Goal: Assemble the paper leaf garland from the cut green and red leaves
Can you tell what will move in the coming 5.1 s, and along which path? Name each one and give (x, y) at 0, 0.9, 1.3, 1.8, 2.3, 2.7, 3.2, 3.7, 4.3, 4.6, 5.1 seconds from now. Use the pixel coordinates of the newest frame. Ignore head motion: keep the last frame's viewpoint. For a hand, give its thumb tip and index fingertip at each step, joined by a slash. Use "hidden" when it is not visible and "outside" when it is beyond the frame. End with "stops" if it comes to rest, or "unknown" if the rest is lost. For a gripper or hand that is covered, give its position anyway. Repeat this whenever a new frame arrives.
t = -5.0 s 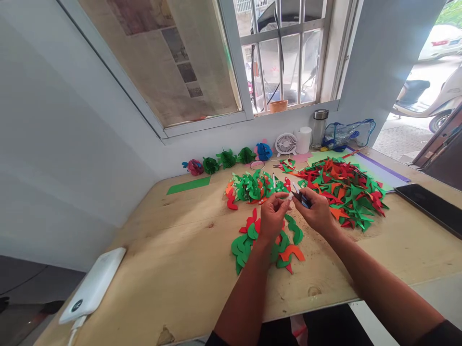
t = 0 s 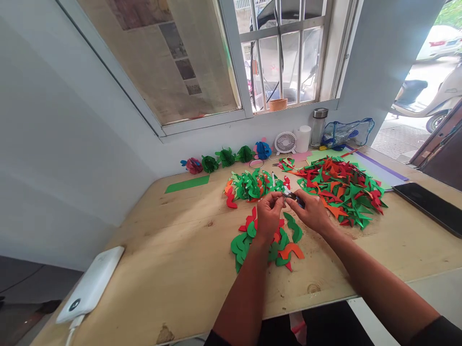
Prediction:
metal thread snips: (295, 197) (300, 191) (302, 191) (305, 195) (306, 197) (306, 198) (305, 199) (305, 202) (310, 209) stops
thin roll of white tape: (282, 199) (283, 202) (281, 202) (279, 202) (278, 204) (283, 204) (284, 204) (284, 205) (288, 205) stops
right hand: (287, 201)/(293, 204) (292, 193)/(297, 200) (296, 193)/(300, 195) (304, 200)/(309, 195) (306, 200)/(311, 197) (309, 199)/(312, 195) (310, 200)/(312, 198) (310, 200)/(310, 200) (296, 194)/(292, 196) stops

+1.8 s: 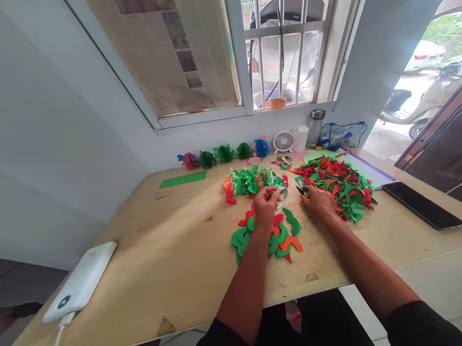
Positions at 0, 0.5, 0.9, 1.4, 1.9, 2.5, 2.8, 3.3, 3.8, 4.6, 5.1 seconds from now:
metal thread snips: (302, 191) (303, 194) (303, 195) (302, 195) (302, 199) (307, 205) stops
thin roll of white tape: (280, 196) (280, 199) (285, 198) (286, 198) (286, 199) (289, 199) (291, 200) (292, 200) (291, 200) (292, 198) (291, 196)
left hand: (282, 189)/(278, 191) (281, 189)/(279, 190) (284, 191)/(281, 192) (285, 191)/(281, 192) (284, 191)/(281, 192) (289, 193)/(287, 194) (292, 194)/(290, 196) (291, 194)/(290, 196) (291, 195)/(290, 196) (294, 197)/(292, 198) (289, 194)/(291, 192)
right hand: (302, 196)/(306, 192) (304, 196)/(308, 194) (307, 195)/(309, 192) (307, 196)/(309, 195) (307, 196)/(307, 196) (297, 189)/(292, 191) (295, 193)/(291, 194) (296, 191)/(293, 194) (296, 190)/(296, 192) (296, 193)/(293, 187) (307, 184)/(303, 177)

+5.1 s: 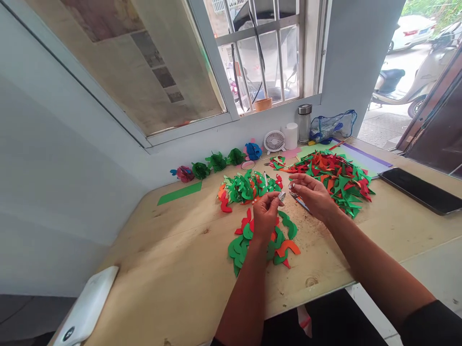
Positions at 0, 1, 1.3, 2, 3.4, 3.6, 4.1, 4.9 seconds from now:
thin roll of white tape: (281, 199) (289, 189) (305, 180) (318, 219) (321, 233) stops
green paper leaf: (289, 225) (289, 225) (289, 225) (289, 225) (292, 214) (288, 214) (277, 211) (273, 207)
left hand: (279, 198)/(282, 194) (290, 190)/(278, 175) (314, 188)/(305, 168) (332, 229)/(331, 206) (287, 219)/(287, 222) (291, 222)/(291, 225) (275, 206)/(275, 207) (274, 200)/(275, 203)
right hand: (294, 186)/(291, 178) (320, 171)/(317, 166) (338, 166)/(335, 162) (348, 164)/(342, 158) (284, 201)/(282, 198) (280, 201)/(280, 196) (276, 192)/(270, 187) (277, 193)/(270, 188)

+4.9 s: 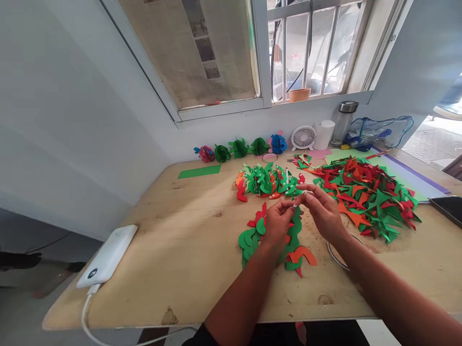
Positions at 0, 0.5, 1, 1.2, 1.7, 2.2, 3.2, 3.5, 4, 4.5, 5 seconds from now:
left hand: (301, 203)/(299, 206) (296, 206)/(295, 206) (297, 209)/(299, 206) (297, 210)/(301, 206) (300, 209)/(300, 207) (299, 209)/(298, 208) (295, 206)/(295, 210) (297, 206)/(296, 210) (301, 208)/(303, 213) (305, 211)/(304, 216) (296, 204)/(295, 207)
right hand: (306, 196)/(298, 188) (304, 197)/(299, 191) (301, 201)/(297, 190) (302, 202)/(297, 191) (301, 205)/(294, 194) (300, 206)/(291, 195) (300, 206)/(291, 196) (303, 201)/(298, 190) (297, 203)/(297, 192) (306, 193)/(301, 189) (304, 195)/(303, 187)

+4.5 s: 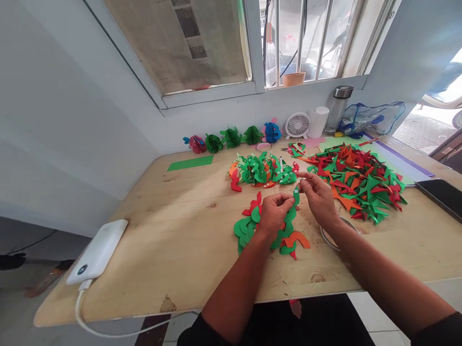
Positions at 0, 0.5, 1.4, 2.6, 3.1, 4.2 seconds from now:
green paper leaf: (294, 204) (287, 199) (289, 201) (288, 199) (285, 200) (282, 198)
left hand: (299, 197)/(298, 202) (290, 191)/(289, 194) (293, 191)/(287, 187) (290, 194)/(289, 197) (286, 193)/(286, 197) (284, 190)/(285, 197)
right hand: (300, 180)/(296, 176) (298, 182)/(297, 174) (290, 189)/(292, 177) (293, 188)/(297, 189) (289, 193)/(294, 197) (288, 196)/(292, 200)

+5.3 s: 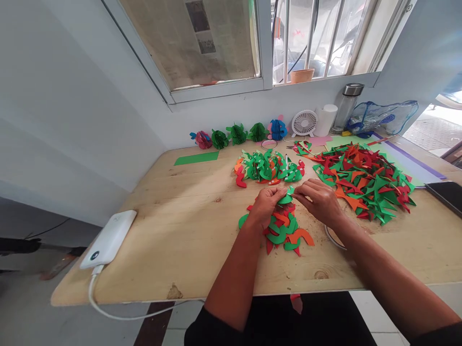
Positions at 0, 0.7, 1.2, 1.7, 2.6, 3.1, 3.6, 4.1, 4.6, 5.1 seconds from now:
metal thread snips: hidden hidden hidden hidden hidden (328, 196) (328, 196) (328, 196) (323, 188) (309, 179)
green paper leaf: (287, 196) (287, 195) (289, 195) (302, 185) (293, 189) (294, 192) (292, 190) (292, 190) (292, 190) (279, 188)
left hand: (291, 188)/(289, 199) (293, 190)/(287, 196) (294, 186)/(290, 194) (327, 226)/(360, 212) (288, 195)/(290, 186) (290, 196)/(292, 191) (292, 192)/(290, 189) (292, 192)/(289, 191) (291, 193)/(287, 191) (280, 190)/(282, 187)
right hand: (293, 196)/(296, 200) (297, 188)/(300, 193) (291, 192)/(302, 201) (298, 185)/(307, 195) (294, 190)/(298, 198) (328, 166)/(322, 169) (350, 180)/(347, 188) (359, 208)/(359, 217) (320, 193)/(328, 196) (312, 187)/(320, 195)

